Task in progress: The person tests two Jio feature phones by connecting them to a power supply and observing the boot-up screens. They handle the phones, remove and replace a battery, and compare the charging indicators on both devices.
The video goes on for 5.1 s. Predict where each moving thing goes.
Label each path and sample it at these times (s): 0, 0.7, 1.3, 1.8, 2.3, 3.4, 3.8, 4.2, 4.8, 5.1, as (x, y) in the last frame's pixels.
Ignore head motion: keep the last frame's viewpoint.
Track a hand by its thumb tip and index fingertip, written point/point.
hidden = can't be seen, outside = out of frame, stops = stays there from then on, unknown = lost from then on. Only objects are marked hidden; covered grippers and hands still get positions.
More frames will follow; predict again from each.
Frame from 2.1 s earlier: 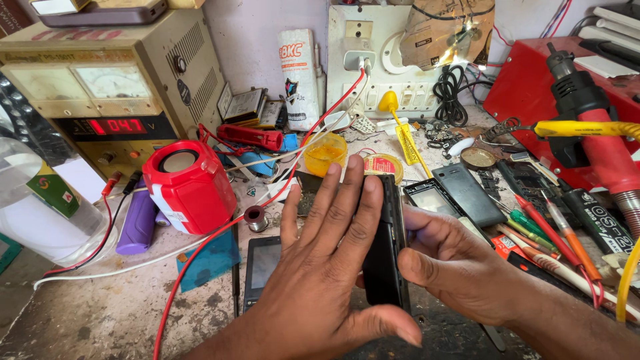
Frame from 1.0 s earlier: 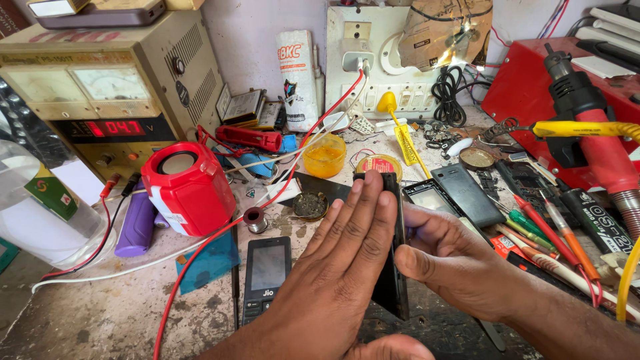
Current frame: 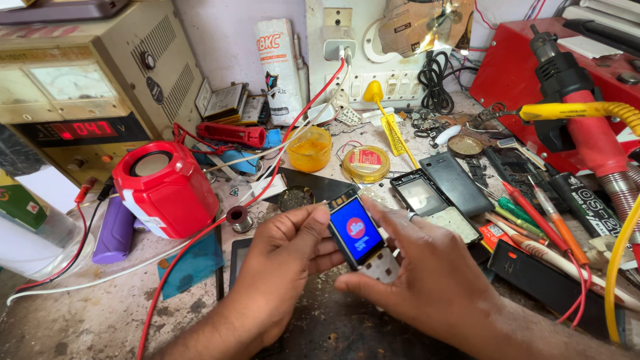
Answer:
bare Jio phone without front casing: (364, 246) (355, 269) (353, 268) (349, 273) (350, 281) (356, 286) stops
black Jio feature phone: (239, 262) (239, 262) (239, 262) (239, 262) (239, 262) (239, 262) (297, 243) (317, 204) (308, 200) (316, 211)
red charging cable: (190, 244) (190, 244) (190, 244) (190, 244) (190, 244) (190, 244) (190, 244) (303, 332) (297, 328) (297, 330)
left hand: (322, 210)/(346, 218) (321, 214)/(336, 206) (319, 221)/(334, 207) (341, 241)/(323, 211) (363, 325)/(322, 212) (314, 287)/(241, 231) (316, 261)/(281, 215) (301, 185)/(335, 170) (272, 168)/(327, 179) (295, 180)/(335, 187)
right hand: (336, 281)/(365, 188) (350, 269)/(354, 209) (354, 266)/(354, 214) (365, 245)/(364, 223) (372, 238)/(364, 217) (428, 139)/(427, 133) (413, 140)/(416, 133) (410, 138)/(420, 139) (351, 184)/(327, 179) (353, 191)/(343, 194)

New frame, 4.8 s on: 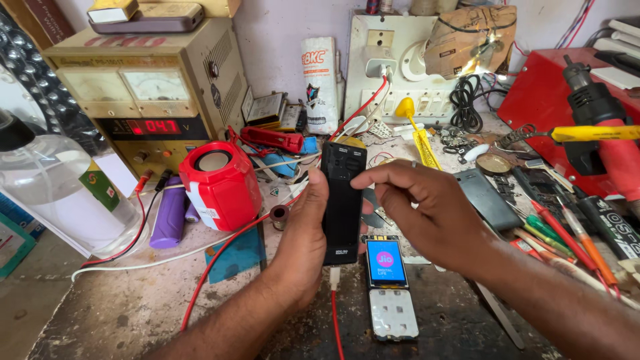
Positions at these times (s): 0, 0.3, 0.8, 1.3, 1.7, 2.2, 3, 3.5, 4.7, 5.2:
black Jio feature phone: (342, 204) (348, 215) (334, 206) (339, 202) (338, 205) (340, 207) (320, 199) (320, 196) (340, 189) (328, 245)
black phone battery: (342, 211) (352, 223) (350, 215) (384, 201) stops
red charging cable: (335, 320) (335, 321) (333, 320) (338, 321) (349, 323) (350, 324) (360, 316) (359, 317) (443, 296) (467, 310)
left hand: (310, 172)/(357, 187) (330, 185)/(364, 195) (330, 176)/(353, 190) (301, 168)/(355, 179) (310, 176)/(353, 186) (312, 175)/(351, 184) (290, 170)/(323, 172) (293, 166)/(323, 166) (305, 147)/(332, 168) (330, 242)/(332, 230)
right hand: (382, 193)/(359, 186) (383, 200)/(373, 201) (373, 200)/(362, 193) (407, 180)/(412, 172) (366, 231)/(359, 217) (367, 228)/(358, 213) (357, 258)/(342, 213) (356, 259)/(346, 216) (410, 203)/(376, 186) (398, 226)/(354, 231)

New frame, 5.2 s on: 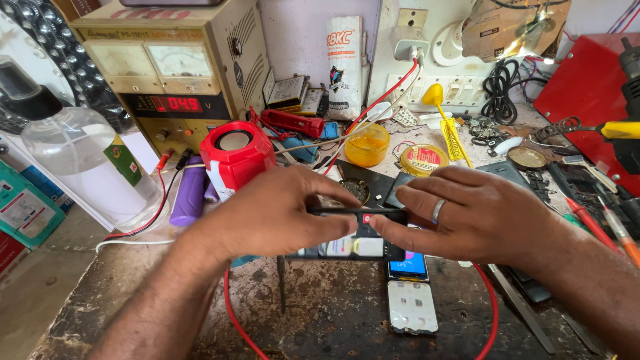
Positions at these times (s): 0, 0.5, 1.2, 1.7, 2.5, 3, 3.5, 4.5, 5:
black Jio feature phone: (345, 234) (361, 213) (365, 206) (369, 200) (359, 197) (340, 169) (328, 189) (359, 209) (351, 205)
black phone battery: (400, 188) (400, 188) (400, 188) (400, 188) (400, 188) (399, 191) (399, 193) (370, 217) (348, 212)
red charging cable: (494, 310) (468, 313) (439, 321) (438, 319) (419, 312) (527, 299) (392, 320) (343, 332) (346, 329)
left hand: (347, 231)/(349, 218) (362, 198)/(362, 201) (367, 191)/(372, 184) (363, 185)/(363, 186) (349, 184)/(361, 173) (282, 128)/(332, 126) (262, 126)/(344, 149) (328, 151)/(384, 172) (316, 152)/(370, 166)
right hand: (418, 219)/(372, 221) (436, 185)/(399, 174) (403, 208)/(382, 184) (408, 205)/(384, 174) (417, 173)/(408, 137) (415, 176)/(396, 188) (394, 199)/(406, 167) (370, 227)/(377, 181) (355, 243)/(358, 184)

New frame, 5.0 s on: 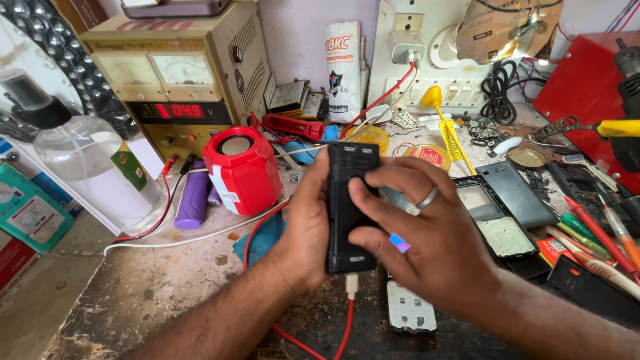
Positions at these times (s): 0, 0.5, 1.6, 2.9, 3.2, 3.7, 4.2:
bare Jio phone without front casing: (407, 288) (407, 288) (407, 288) (431, 255) stops
black Jio feature phone: (351, 207) (357, 170) (311, 153) (344, 199) stops
red charging cable: (348, 330) (366, 297) (348, 298) (344, 325) stops
left hand: (317, 155)/(370, 168) (359, 191)/(341, 127) (314, 190)/(296, 76) (348, 226)/(339, 135) stops
right hand: (355, 244)/(357, 186) (374, 232)/(377, 162) (427, 356)/(367, 206) (451, 324)/(390, 187) unknown

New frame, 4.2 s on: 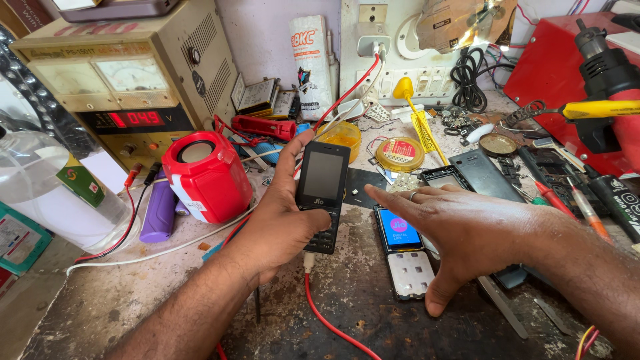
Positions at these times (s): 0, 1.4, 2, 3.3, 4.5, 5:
black Jio feature phone: (321, 198) (321, 195) (326, 201) (349, 207) (297, 165) (318, 160)
black phone battery: hidden hidden (326, 208) (355, 219) hidden hidden
red charging cable: (328, 324) (331, 320) (319, 329) (344, 333) (424, 324) (387, 292)
left hand: (326, 224)/(310, 133) (333, 216)/(305, 128) (304, 190)/(350, 190) (304, 173)/(381, 198) (310, 154)/(299, 143) (336, 191)/(305, 128)
right hand: (435, 316)/(368, 182) (433, 309)/(368, 185) (350, 235)/(352, 177) (355, 243)/(362, 183) (349, 233)/(343, 236) (348, 230)/(332, 242)

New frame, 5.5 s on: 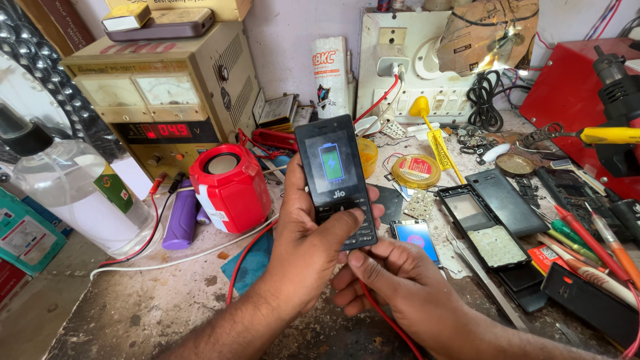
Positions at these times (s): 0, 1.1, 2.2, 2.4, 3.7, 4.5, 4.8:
black Jio feature phone: (337, 185) (352, 205) (335, 198) stops
red charging cable: (388, 318) (359, 327) (356, 328) stops
left hand: (354, 216)/(325, 148) (367, 236)/(347, 155) (347, 227)/(299, 124) (349, 229)/(303, 124) stops
right hand: (358, 259)/(340, 266) (353, 284)/(331, 282) (341, 287)/(321, 294) (342, 287)/(325, 298) (345, 285)/(331, 301) stops

